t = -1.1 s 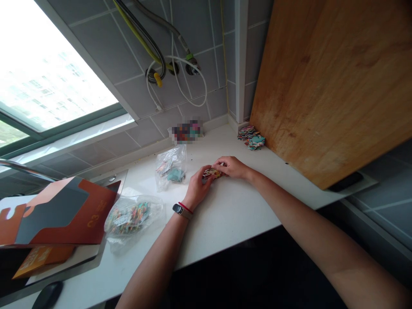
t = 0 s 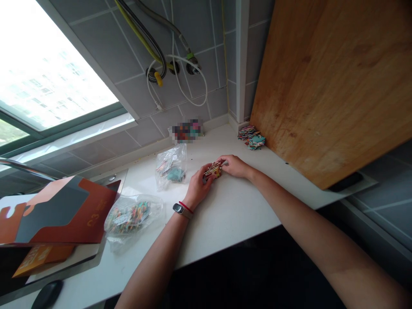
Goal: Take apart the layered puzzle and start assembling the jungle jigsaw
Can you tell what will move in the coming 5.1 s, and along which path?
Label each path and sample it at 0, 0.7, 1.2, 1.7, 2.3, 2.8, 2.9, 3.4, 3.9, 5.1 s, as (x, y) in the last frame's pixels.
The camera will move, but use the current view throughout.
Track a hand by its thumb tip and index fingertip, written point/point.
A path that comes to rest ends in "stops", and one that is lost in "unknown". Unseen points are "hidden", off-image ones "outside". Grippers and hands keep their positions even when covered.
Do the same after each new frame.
stack of orange puzzle pieces: (213, 170) (213, 172) (214, 171) (212, 171) (214, 172) (216, 166) (216, 166) (205, 176) hidden hidden
small clear bag of puzzle pieces: (171, 167) (171, 167) (171, 167) (171, 167) (171, 167) (171, 167) (171, 167) (169, 172) (167, 176) (129, 161)
left hand: (213, 176)/(212, 166) (213, 177)/(211, 167) (213, 177)/(212, 167) (213, 176)/(210, 163) (214, 179)/(206, 160) (195, 168)/(197, 163) (188, 167)/(187, 162) (178, 173)/(179, 181) (174, 173)/(178, 180) (136, 149)/(141, 154)
right hand: (222, 167)/(215, 165) (215, 164)/(215, 166) (221, 163)/(216, 165) (220, 165)/(215, 163) (212, 178)/(212, 175) (214, 167)/(213, 159) (213, 166)/(213, 159) (201, 174)/(201, 168) (173, 167)/(176, 167) (224, 183)/(220, 183)

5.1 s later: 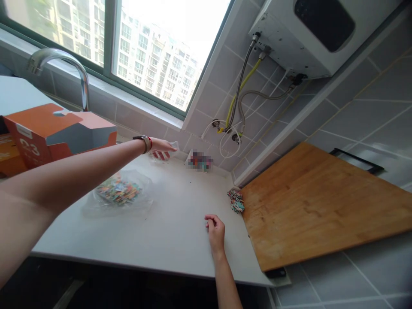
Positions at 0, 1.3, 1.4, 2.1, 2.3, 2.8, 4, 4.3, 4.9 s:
small clear bag of puzzle pieces: (162, 151) (171, 151) stops
left hand: (179, 151)/(174, 154) (164, 178)/(166, 171) (168, 196)/(172, 192) (185, 202)/(187, 204) stops
right hand: (209, 219)/(205, 217) (209, 219)/(205, 217) (209, 220)/(205, 217) (212, 216)/(209, 213) (226, 205)/(230, 198) (229, 195)/(235, 191) (229, 197)/(235, 190) (228, 198)/(234, 192) (226, 199)/(229, 192)

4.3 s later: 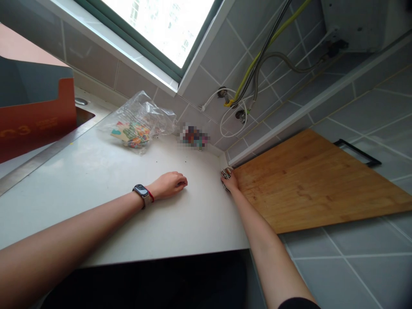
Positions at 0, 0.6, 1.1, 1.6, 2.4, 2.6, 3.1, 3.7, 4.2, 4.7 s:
pile of colorful jungle jigsaw pieces: (226, 176) (225, 176) (213, 179) (186, 183) (194, 190) (194, 192) (195, 199) (189, 198) (186, 198) (190, 200)
left hand: (185, 185)/(185, 188) (185, 184)/(185, 187) (185, 184)/(186, 187) (191, 187)/(194, 174) (190, 185)/(192, 185) (190, 188)/(192, 188) (193, 192)/(192, 196) (188, 184)/(187, 180) (185, 172)/(181, 175) (189, 195)/(189, 195)
right hand: (223, 177)/(227, 171) (220, 178)/(223, 172) (211, 182)/(214, 174) (182, 191)/(185, 175) (216, 183)/(217, 180) (212, 185)/(211, 181) (217, 181)/(213, 181) (215, 183)/(211, 183) stops

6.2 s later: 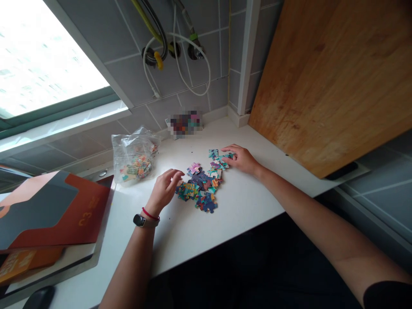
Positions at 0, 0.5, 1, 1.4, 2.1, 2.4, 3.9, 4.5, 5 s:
pile of colorful jungle jigsaw pieces: (200, 186) (200, 186) (200, 186) (200, 186) (204, 183) (200, 184) (199, 180) (198, 178) (196, 178)
green and yellow jigsaw piece: hidden hidden hidden (209, 194) (230, 177) (237, 183) (238, 185) (238, 183) (236, 187)
left hand: (180, 173)/(182, 177) (193, 186)/(189, 181) (186, 176)/(187, 169) (206, 186)/(207, 183) (213, 197)/(214, 188) (219, 207)/(219, 195) (215, 194)/(210, 181) (210, 189)/(205, 178) (220, 203)/(224, 186)
right hand: (223, 159)/(220, 152) (217, 180)/(212, 169) (215, 173)/(212, 172) (218, 188)/(212, 190) (238, 174)/(235, 180) (248, 177)/(251, 184) (246, 189)/(239, 184) stops

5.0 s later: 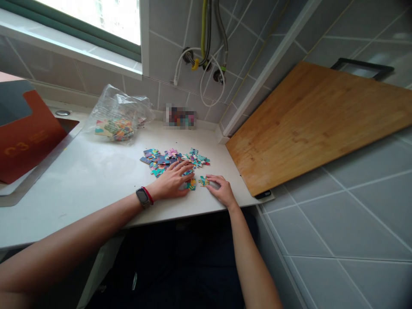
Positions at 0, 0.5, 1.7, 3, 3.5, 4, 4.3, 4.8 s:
teal jigsaw piece with yellow leaves: (191, 184) (192, 185) (189, 199) stops
left hand: (187, 188)/(195, 176) (192, 189)/(196, 180) (180, 176)/(182, 161) (180, 178)/(186, 162) (176, 167)/(181, 160) (173, 160)/(176, 156) (179, 177)/(184, 164) (173, 167)/(180, 167)
right hand: (207, 186)/(206, 181) (205, 190)/(202, 185) (215, 181)/(210, 180) (209, 183)/(207, 179) (208, 183)/(207, 179) (210, 181)/(207, 180) (188, 183)/(187, 176) (182, 178)/(182, 168)

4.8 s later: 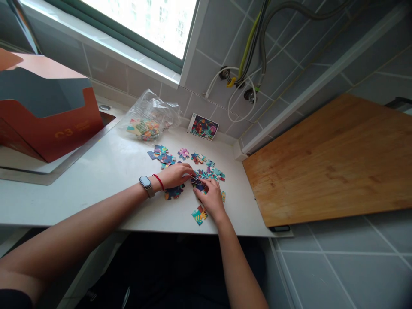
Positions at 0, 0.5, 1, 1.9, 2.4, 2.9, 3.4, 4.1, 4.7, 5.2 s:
dark jigsaw piece with red flower: (195, 179) (189, 167) (192, 169) (198, 169) (199, 168) (200, 169) (198, 169) (145, 182) (144, 187) (145, 183)
dark purple jigsaw piece: (202, 185) (194, 179) (205, 168) (198, 177) (196, 175) (197, 176) hidden hidden hidden hidden
left hand: (189, 176)/(196, 178) (184, 165)/(191, 169) (195, 169)/(194, 163) (201, 176)/(195, 175) (201, 175)/(197, 174) (200, 173)/(197, 173) (201, 175)/(194, 175) (152, 184)/(144, 187) (148, 181)/(145, 170) (140, 194)/(149, 186)
right hand: (196, 189)/(197, 178) (186, 182)/(193, 174) (203, 173)/(208, 164) (201, 174)/(202, 168) (200, 174)/(200, 171) (200, 175)/(201, 171) (200, 175)/(201, 171) (161, 189)/(162, 171) (151, 183)/(151, 169) (149, 183)/(151, 180)

